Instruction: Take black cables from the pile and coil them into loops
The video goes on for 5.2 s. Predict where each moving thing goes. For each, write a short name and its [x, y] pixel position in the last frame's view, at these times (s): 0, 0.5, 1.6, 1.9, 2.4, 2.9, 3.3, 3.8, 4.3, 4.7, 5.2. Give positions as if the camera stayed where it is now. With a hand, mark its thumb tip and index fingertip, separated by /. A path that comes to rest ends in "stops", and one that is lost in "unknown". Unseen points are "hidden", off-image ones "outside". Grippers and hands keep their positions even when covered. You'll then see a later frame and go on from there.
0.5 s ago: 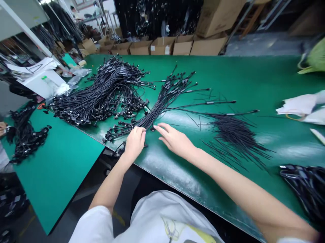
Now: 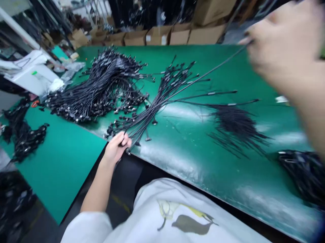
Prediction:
black cable with connectors: [179, 91] [194, 142] [197, 133] [194, 131] [198, 154] [204, 145] [208, 154] [224, 174] [224, 174] [223, 169] [199, 147]
left hand: [125, 136]/[124, 142] [160, 141]/[157, 143] [179, 137]/[186, 137] [176, 144]/[177, 134] [199, 153]/[199, 153] [197, 149]/[199, 170] [201, 161]/[198, 166] [225, 171]/[216, 180] [220, 166]/[222, 180] [217, 165]/[218, 174] [203, 146]/[201, 155]

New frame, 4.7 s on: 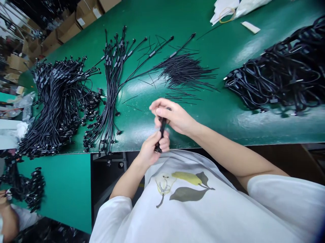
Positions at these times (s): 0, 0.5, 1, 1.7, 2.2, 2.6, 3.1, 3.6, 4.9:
black cable with connectors: [162, 131] [145, 121] [162, 127] [167, 139] [172, 132] [161, 121] [167, 118] [167, 117] [153, 118]
thin black twist tie: hidden hidden hidden hidden hidden [198, 92] [160, 119] hidden hidden
left hand: [161, 129]/[165, 136] [145, 119]/[151, 126] [161, 126]/[167, 131] [168, 142]/[167, 146] [166, 135]/[166, 141] [161, 126]/[162, 133] [166, 123]/[170, 119] [162, 126]/[166, 129] [153, 131]/[162, 138]
right hand: [155, 112]/[153, 109] [154, 139]/[151, 125] [162, 109]/[161, 112] [173, 141]/[176, 141] [182, 118]/[182, 116] [203, 96]/[202, 95] [171, 127]/[168, 127] [166, 129]/[164, 128] [154, 117]/[160, 123]

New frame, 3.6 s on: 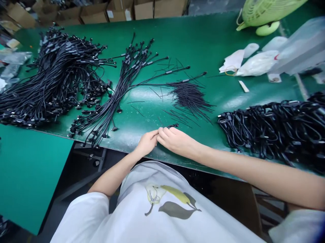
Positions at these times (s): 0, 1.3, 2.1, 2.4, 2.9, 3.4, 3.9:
black cable with connectors: [168, 128] [157, 125] [161, 130] [154, 128] [169, 132] [249, 112] hidden
left hand: [160, 135]/[163, 139] [155, 136]/[158, 146] [158, 138]/[161, 130] [156, 131]/[159, 130] [169, 134]/[168, 144] [167, 141]/[169, 141] [99, 113]/[98, 109]
right hand: [164, 138]/[161, 137] [158, 125]/[161, 132] [156, 134]/[163, 143] [171, 124]/[167, 120] [170, 129]/[171, 119] [254, 117]/[262, 99] unknown

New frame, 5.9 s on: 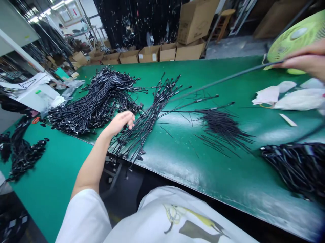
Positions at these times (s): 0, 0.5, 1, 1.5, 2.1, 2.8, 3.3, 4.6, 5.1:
black cable with connectors: [213, 83] [175, 141] [175, 119] [193, 145] [190, 142] [211, 172] [210, 164] [204, 177] [206, 160]
left hand: [133, 114]/[133, 119] [176, 141]/[179, 139] [147, 123]/[156, 119] [203, 157]/[199, 156] [190, 148]/[190, 157] [205, 169]/[205, 183] [205, 163]/[207, 173] [199, 178]/[195, 186] [208, 164]/[206, 163]

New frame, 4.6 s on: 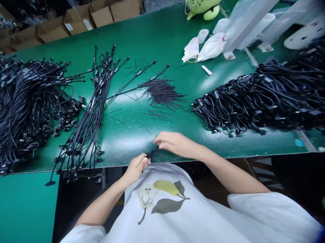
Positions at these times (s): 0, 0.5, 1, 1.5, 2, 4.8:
black cable with connectors: [151, 154] [145, 141] [149, 137] [142, 149] [132, 141] hidden
left hand: [147, 156]/[148, 163] [144, 145]/[148, 142] [146, 145]/[150, 140] [145, 150]/[145, 150] [119, 137]/[136, 145] [91, 185]/[95, 184]
right hand: [158, 143]/[157, 144] [172, 126]/[173, 125] [148, 151]/[146, 149] [143, 151]/[149, 155] [136, 136]/[141, 142] [129, 146]/[126, 143]

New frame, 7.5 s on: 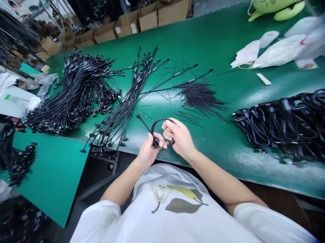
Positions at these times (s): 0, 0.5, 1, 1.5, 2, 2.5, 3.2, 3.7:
black cable with connectors: [158, 128] [167, 143] [170, 144] [169, 141] [177, 156] [178, 133] [166, 132] [167, 137]
thin black twist tie: hidden hidden hidden hidden hidden [183, 139] [162, 136] hidden
left hand: [149, 131]/[159, 139] [166, 147]/[164, 156] [166, 142]/[172, 153] [168, 143]/[169, 148] [173, 154]/[170, 159] [175, 138]/[176, 135] [164, 137]/[167, 131] [167, 141]/[170, 137]
right hand: [164, 122]/[165, 129] [174, 119]/[168, 131] [186, 103]/[168, 124] [171, 143]/[172, 141] [183, 144]/[183, 144] [188, 138]/[189, 140] [169, 141]/[167, 144] [166, 146]/[165, 142]

